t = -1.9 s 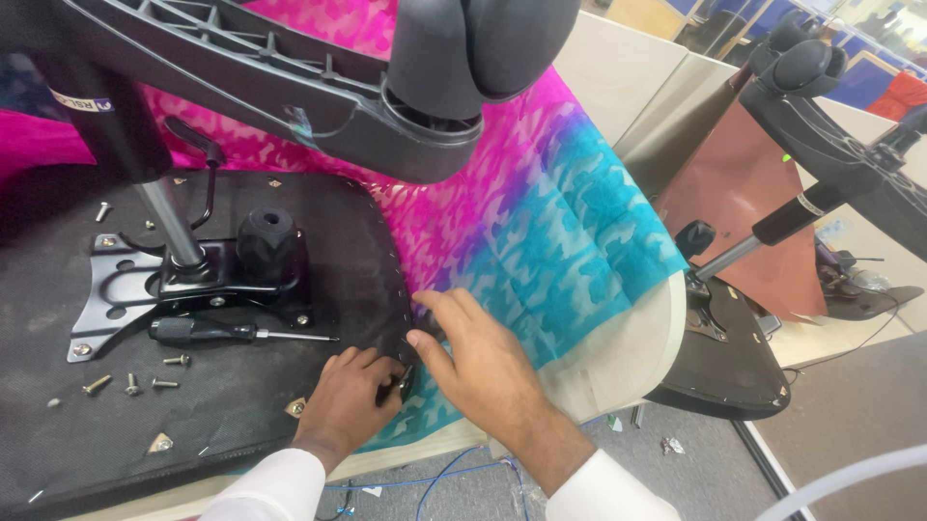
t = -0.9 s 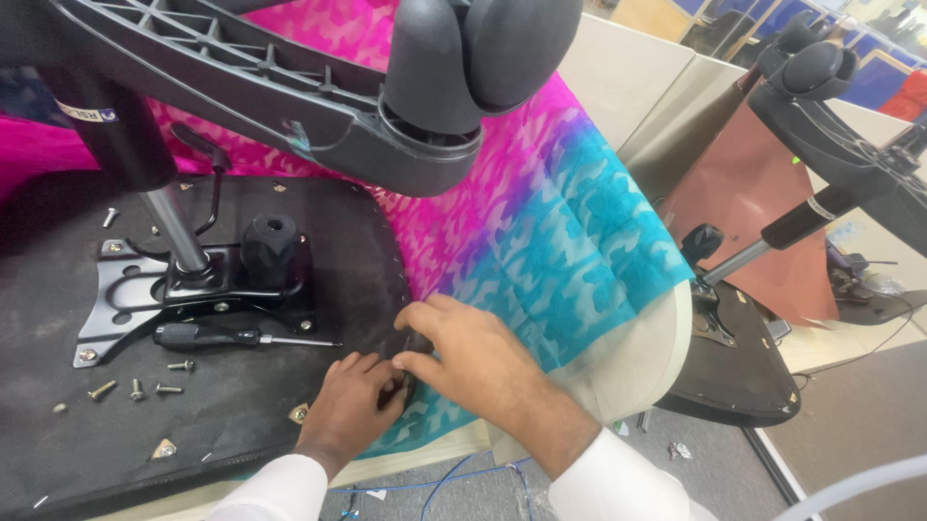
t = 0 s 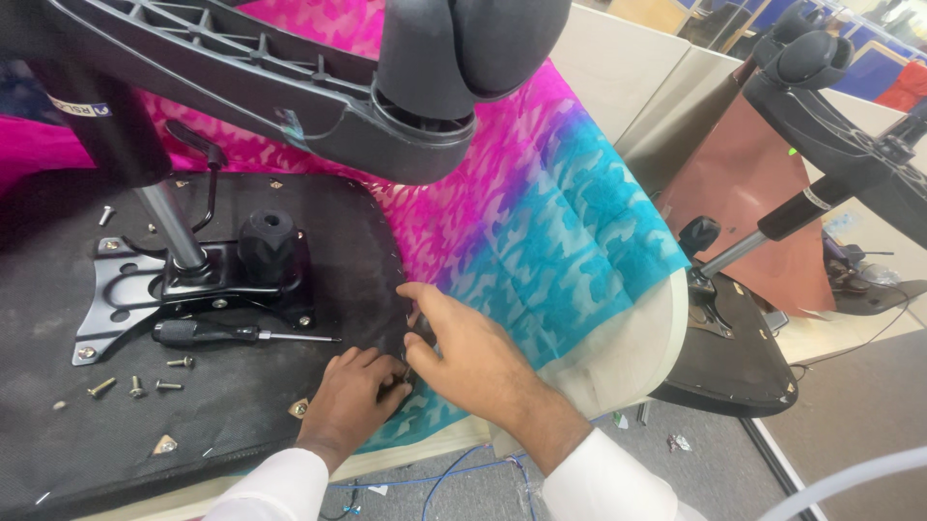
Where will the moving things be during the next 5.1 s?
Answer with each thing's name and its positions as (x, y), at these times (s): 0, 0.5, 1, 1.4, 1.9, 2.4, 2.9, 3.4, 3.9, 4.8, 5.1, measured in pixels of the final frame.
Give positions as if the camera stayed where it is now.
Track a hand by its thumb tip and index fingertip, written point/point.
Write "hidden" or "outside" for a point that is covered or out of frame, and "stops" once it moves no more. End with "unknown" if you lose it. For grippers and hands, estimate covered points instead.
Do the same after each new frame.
black-handled screwdriver: (422, 333) (419, 332) (413, 341) (408, 347) (412, 336) (417, 327) (421, 335) stops
right hand: (413, 339)/(405, 288) (409, 339)/(405, 295) (398, 345)/(385, 308) (398, 358)/(379, 308) (398, 342)/(390, 297) (399, 336)/(407, 297) (407, 347)/(416, 318) (416, 339)/(401, 298) (425, 332)/(415, 307) (422, 332)/(412, 287) (422, 334)/(413, 285)

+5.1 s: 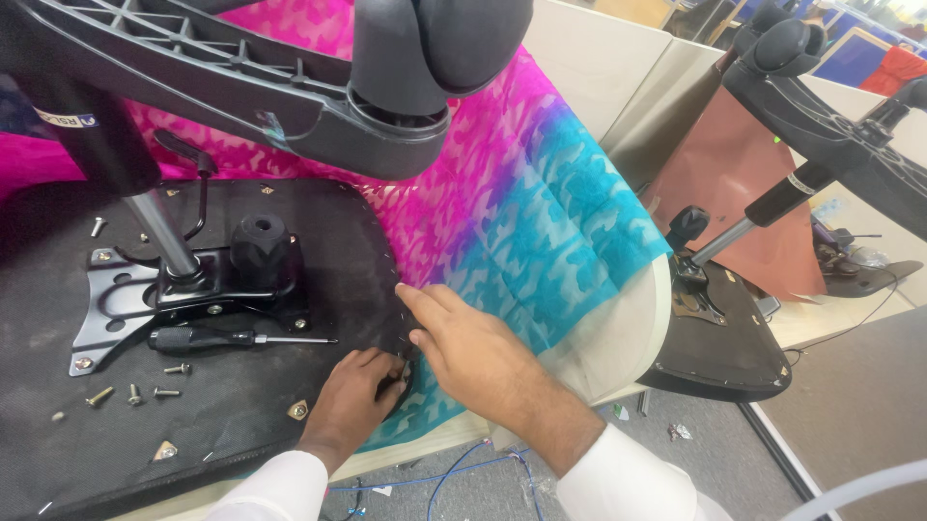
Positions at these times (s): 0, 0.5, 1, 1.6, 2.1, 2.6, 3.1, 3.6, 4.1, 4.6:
right hand: (414, 333)/(403, 285) (404, 339)/(387, 305) (417, 333)/(402, 311) (422, 326)/(412, 306) (408, 328)/(415, 304) (407, 332)/(413, 299) (399, 348)/(407, 316) (410, 329)/(440, 311) (429, 359)/(422, 327) (413, 352)/(434, 323)

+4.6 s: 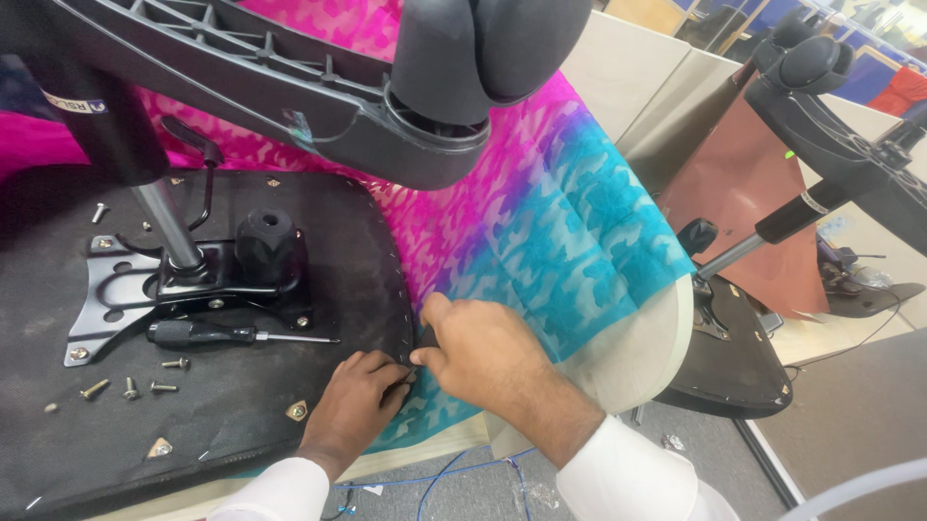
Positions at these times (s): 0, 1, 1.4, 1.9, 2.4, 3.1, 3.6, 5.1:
black-handled screwdriver: (426, 339) (425, 356) (427, 356) (430, 348) (432, 358) (431, 359) (429, 363) (433, 329)
left hand: (406, 389)/(410, 373) (405, 389)/(411, 373) (402, 390)/(406, 378) (401, 391)/(406, 377) (402, 389)/(405, 376) (407, 389)/(405, 382) (404, 390)/(407, 377) (244, 397)/(248, 375)
right hand: (418, 356)/(440, 328) (447, 379)/(426, 355) (440, 371)/(445, 352) (422, 365)/(439, 344) (448, 381)/(413, 328) (444, 372)/(443, 357) (429, 380)/(444, 361) (432, 343)/(450, 294)

